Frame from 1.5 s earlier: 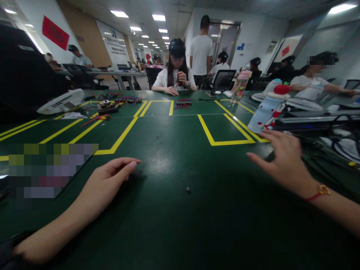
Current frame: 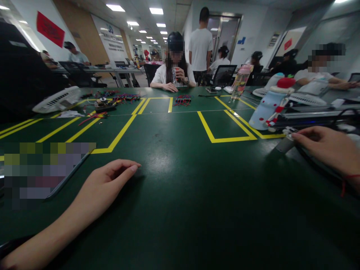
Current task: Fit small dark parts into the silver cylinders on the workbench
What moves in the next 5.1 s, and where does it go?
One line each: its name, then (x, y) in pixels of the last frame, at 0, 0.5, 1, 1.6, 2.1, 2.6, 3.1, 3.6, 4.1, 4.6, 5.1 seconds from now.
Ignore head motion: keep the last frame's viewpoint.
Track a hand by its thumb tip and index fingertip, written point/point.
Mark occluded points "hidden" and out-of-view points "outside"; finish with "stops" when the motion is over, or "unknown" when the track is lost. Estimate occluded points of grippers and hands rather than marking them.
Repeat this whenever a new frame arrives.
silver metal cylinder: (284, 143) (279, 138) (199, 178) (200, 177) (210, 167) (287, 137) (282, 142) (282, 142) (282, 142) (282, 142) (261, 140)
small dark ring: (291, 133) hidden hidden (195, 165) (189, 186) (189, 186) (208, 162) (289, 134) (287, 132) (288, 133) hidden
left hand: (139, 166)/(139, 167) (140, 166)/(140, 168) (142, 166)/(143, 167) (192, 167)/(194, 169) (180, 179)/(184, 173) (131, 158)/(135, 160) (138, 160)/(139, 164) (137, 161)/(139, 165) (138, 162)/(139, 166) stops
right hand: (293, 136)/(299, 137) (277, 142)/(286, 135) (205, 190)/(199, 175) (202, 191)/(198, 165) (214, 172)/(212, 152) (271, 142)/(284, 128) (214, 165)/(212, 162) (291, 136)/(296, 136) (286, 135)/(293, 135) (287, 135)/(294, 138) (259, 145)/(269, 134)

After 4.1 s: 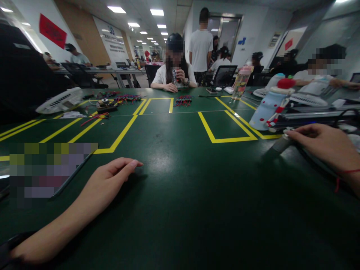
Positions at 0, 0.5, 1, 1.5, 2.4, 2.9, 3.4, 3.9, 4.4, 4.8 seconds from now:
silver metal cylinder: (282, 143) (282, 143) (261, 141) (199, 176) (213, 167) (274, 143) (279, 141) stops
small dark ring: (287, 132) (289, 133) hidden hidden (190, 186) (190, 186) (227, 146) (282, 132) (282, 133) (268, 140)
left hand: (140, 162)/(140, 166) (140, 162)/(141, 166) (142, 162)/(142, 166) (150, 164)/(150, 167) (183, 179)/(185, 169) (133, 160)/(134, 161) (136, 164)/(137, 166) (139, 167)/(140, 168) stops
right hand: (287, 135)/(294, 136) (288, 135)/(294, 138) (260, 145)/(270, 134) (203, 189)/(201, 173) (214, 172)/(211, 155) (258, 148)/(270, 129) (233, 149)/(230, 147) (283, 134)/(285, 134) (285, 135)/(285, 134) (277, 142)/(287, 137)

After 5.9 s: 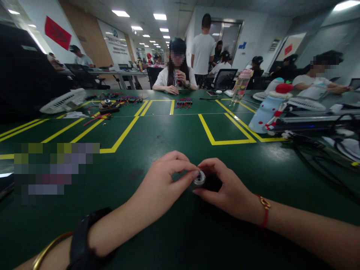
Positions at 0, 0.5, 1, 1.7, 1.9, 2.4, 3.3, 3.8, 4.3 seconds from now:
silver metal cylinder: (199, 178) (200, 177) (228, 153) (278, 144) (278, 144) (278, 144) (278, 144) (279, 142) (199, 177)
small dark ring: (199, 173) (192, 170) (190, 187) (190, 187) (208, 165) (286, 134) (284, 136) hidden hidden
left hand: (196, 173)/(201, 175) (191, 174)/(194, 173) (157, 165)/(159, 163) (138, 163)/(138, 165) (138, 163)/(139, 166) (139, 164)/(140, 167) (139, 165)/(140, 168) stops
right hand: (198, 193)/(197, 169) (200, 190)/(196, 169) (227, 158)/(228, 144) (190, 196)/(188, 187) (215, 166)/(213, 164) (287, 137)/(290, 137) (287, 138)/(286, 136) (272, 143)/(286, 137) (203, 190)/(201, 173)

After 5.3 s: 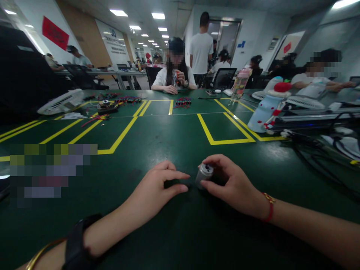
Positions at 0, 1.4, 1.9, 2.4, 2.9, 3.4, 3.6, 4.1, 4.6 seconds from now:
silver metal cylinder: (204, 175) (274, 144) (274, 144) (274, 144) (277, 142) (196, 179) (196, 178) (201, 177) (231, 152)
small dark ring: (189, 185) (281, 136) (282, 135) (281, 135) hidden hidden hidden (190, 178) (189, 187)
left hand: (185, 185)/(190, 178) (138, 162)/(139, 167) (138, 163)/(139, 167) (138, 163)/(139, 168) (136, 164)/(137, 167) (139, 164)/(140, 167) (164, 169)/(166, 168) (189, 179)/(191, 177) (160, 166)/(162, 165)
right hand: (206, 182)/(205, 162) (282, 138)/(284, 139) (285, 138)/(287, 138) (281, 141)/(285, 137) (269, 148)/(283, 138) (200, 192)/(198, 174) (200, 192)/(197, 174) (202, 190)/(197, 168) (230, 161)/(232, 144)

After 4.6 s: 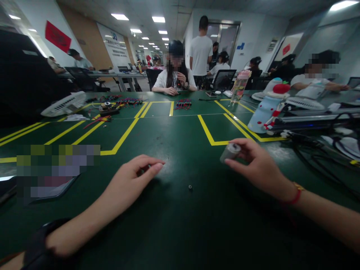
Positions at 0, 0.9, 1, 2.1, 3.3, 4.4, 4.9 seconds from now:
silver metal cylinder: (230, 153) (279, 146) (279, 146) (279, 146) (195, 179) (197, 179) (202, 181)
small dark ring: (190, 187) (217, 155) (240, 141) (285, 135) hidden (196, 169) (194, 175)
left hand: (161, 167)/(163, 166) (128, 158)/(132, 162) (128, 157)/(132, 162) (126, 158)/(132, 164) (139, 163)/(139, 166) (195, 172)/(198, 169) (199, 171)/(200, 173)
right hand: (229, 162)/(231, 145) (221, 158)/(218, 155) (245, 144)/(243, 142) (285, 136)/(291, 139) (199, 194)/(195, 176) (197, 194)/(195, 175) (205, 192)/(201, 171)

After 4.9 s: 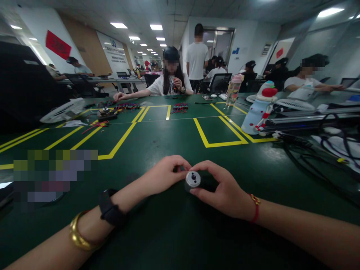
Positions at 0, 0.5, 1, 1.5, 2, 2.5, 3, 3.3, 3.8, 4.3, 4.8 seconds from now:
silver metal cylinder: (192, 181) (194, 181) (191, 182) (191, 183) (191, 182) (193, 182) (192, 182) (192, 182) (191, 182) (274, 144) (271, 146)
small dark ring: (185, 176) (183, 182) (181, 187) (181, 189) (185, 174) (194, 176) (191, 173) (182, 187) stops
left hand: (191, 172)/(193, 174) (184, 175)/(188, 176) (177, 188)/(185, 186) (180, 192)/(183, 190) (182, 177)/(188, 175) (189, 176)/(197, 175) (187, 175)/(191, 176) (178, 185)/(181, 187) (174, 189)/(181, 185) (127, 166)/(129, 165) (127, 168)/(130, 168)
right hand: (196, 191)/(192, 172) (196, 192)/(194, 175) (193, 194)/(189, 176) (192, 201)/(189, 173) (192, 198)/(186, 177) (192, 198)/(186, 177) (192, 198)/(187, 177) (192, 198)/(186, 177) (191, 197)/(186, 178) (266, 146)/(274, 141) (177, 198)/(177, 186)

